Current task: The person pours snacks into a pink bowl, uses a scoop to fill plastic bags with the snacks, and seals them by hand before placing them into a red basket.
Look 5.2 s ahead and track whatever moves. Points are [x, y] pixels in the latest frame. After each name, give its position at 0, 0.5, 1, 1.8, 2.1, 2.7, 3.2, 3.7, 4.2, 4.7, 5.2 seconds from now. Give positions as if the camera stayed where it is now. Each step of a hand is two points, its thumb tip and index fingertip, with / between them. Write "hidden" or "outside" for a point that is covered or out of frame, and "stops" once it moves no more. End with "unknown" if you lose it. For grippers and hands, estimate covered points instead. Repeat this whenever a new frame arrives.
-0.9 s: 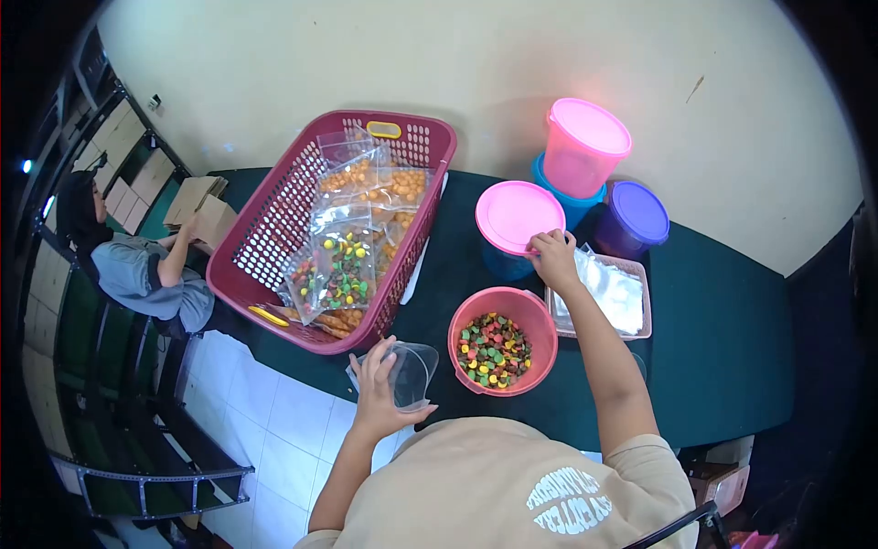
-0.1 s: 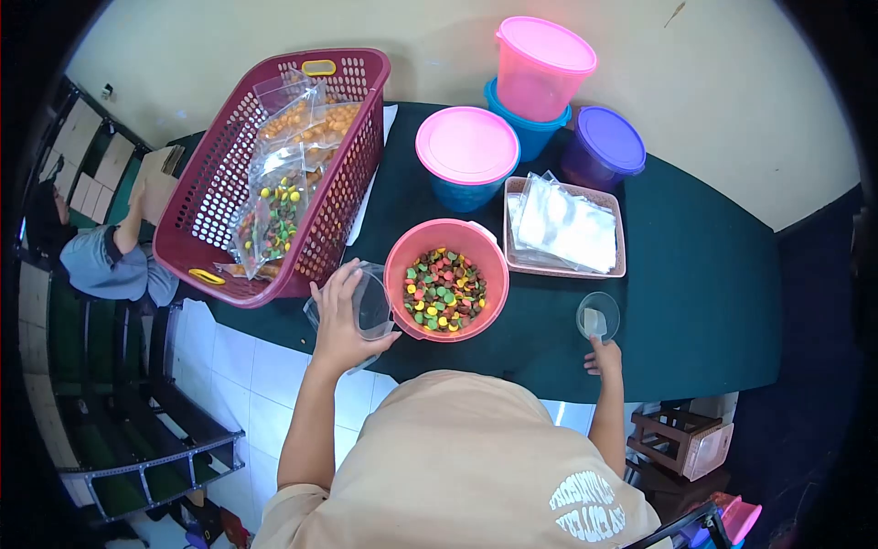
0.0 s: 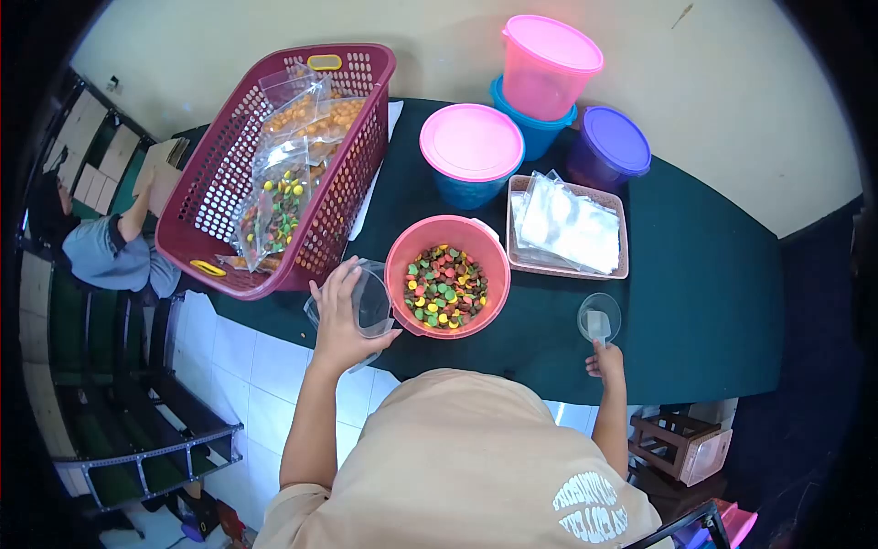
clear plastic bag: [359, 307] [350, 313] [341, 297] [343, 305] [341, 304] [336, 300] [331, 302] [336, 299] [330, 302] [331, 308] hidden
translucent plastic scoop: [598, 325] [477, 277] [454, 287] [427, 286] [416, 293] [409, 297] [416, 283] [388, 291] [413, 266] [436, 303] [426, 305]
pink bowl of colorful snacks: [447, 277] [447, 277] [447, 277] [447, 277] [431, 289] stops
left hand: [396, 335]/[360, 269] [387, 345]/[346, 279] [369, 334]/[343, 269] [373, 345]/[350, 278] unknown
right hand: [593, 339]/[593, 350] [493, 296]/[500, 292] [461, 288]/[471, 288] [435, 292]/[444, 291] [426, 294]/[428, 303] [430, 302]/[430, 312] [444, 284]/[441, 285] [423, 295]/[424, 284] [437, 274]/[439, 264] [451, 301]/[453, 297] [440, 300]/[441, 298]

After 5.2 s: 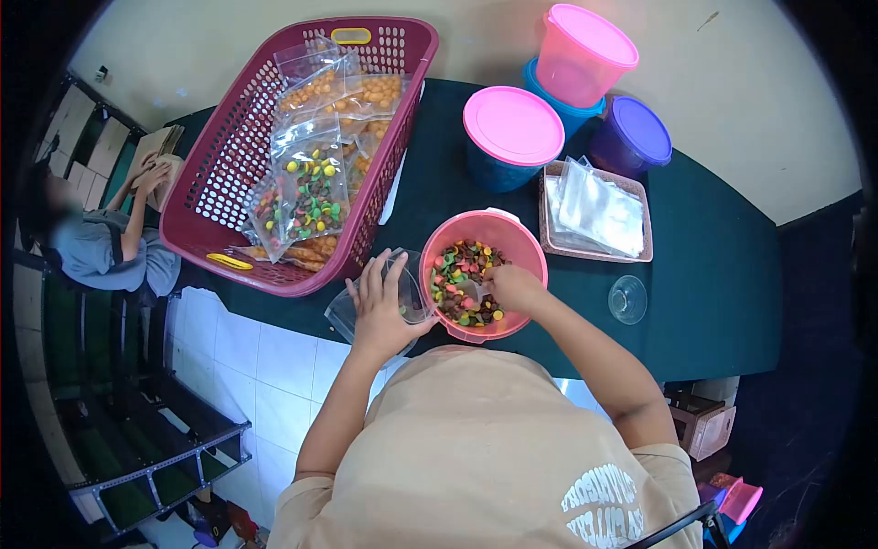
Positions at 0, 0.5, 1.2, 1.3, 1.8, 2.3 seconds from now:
clear plastic bag: hidden hidden [390, 293] [397, 297] [416, 293] [425, 293]
translucent plastic scoop: [473, 291] [457, 287] [484, 265] [485, 261] [487, 272] [478, 278]
right hand: [490, 286]/[487, 284] [494, 278]/[485, 281] [522, 256]/[521, 258] [520, 254]/[524, 258] [519, 264]/[529, 259] [514, 268]/[524, 257]

